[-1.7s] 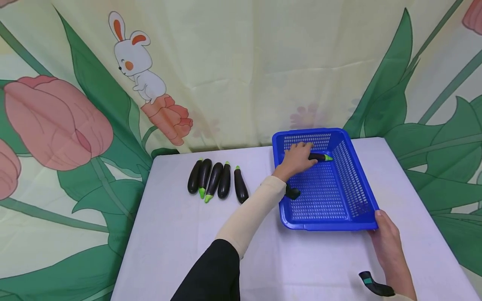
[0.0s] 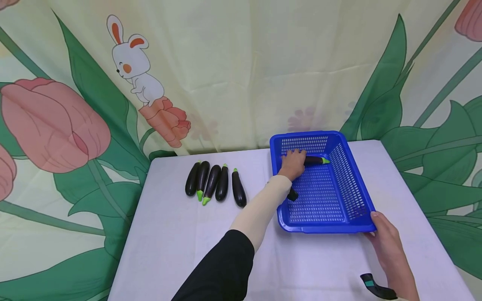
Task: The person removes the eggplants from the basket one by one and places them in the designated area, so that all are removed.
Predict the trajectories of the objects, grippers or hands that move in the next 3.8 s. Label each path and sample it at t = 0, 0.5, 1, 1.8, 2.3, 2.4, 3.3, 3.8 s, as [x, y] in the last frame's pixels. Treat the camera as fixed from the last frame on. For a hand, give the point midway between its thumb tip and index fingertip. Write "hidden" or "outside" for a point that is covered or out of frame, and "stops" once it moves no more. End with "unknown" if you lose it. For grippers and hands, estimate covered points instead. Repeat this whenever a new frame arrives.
dark purple eggplant with green stem: [309, 161] [308, 161] [310, 162] [312, 153] [299, 151] [292, 150] [247, 155] [226, 160]
left hand: [308, 158] [307, 160] [307, 161] [310, 155] [297, 154] [291, 153] [248, 156] [226, 162]

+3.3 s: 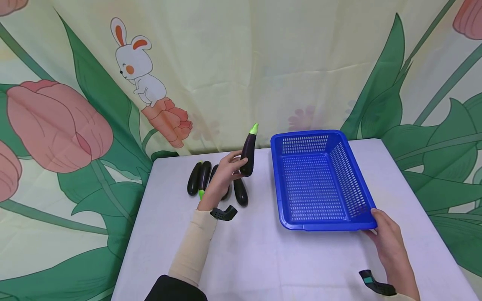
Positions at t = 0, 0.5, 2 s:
dark purple eggplant with green stem: [249, 153] [228, 159] [181, 176]
left hand: [249, 155] [228, 161] [183, 179]

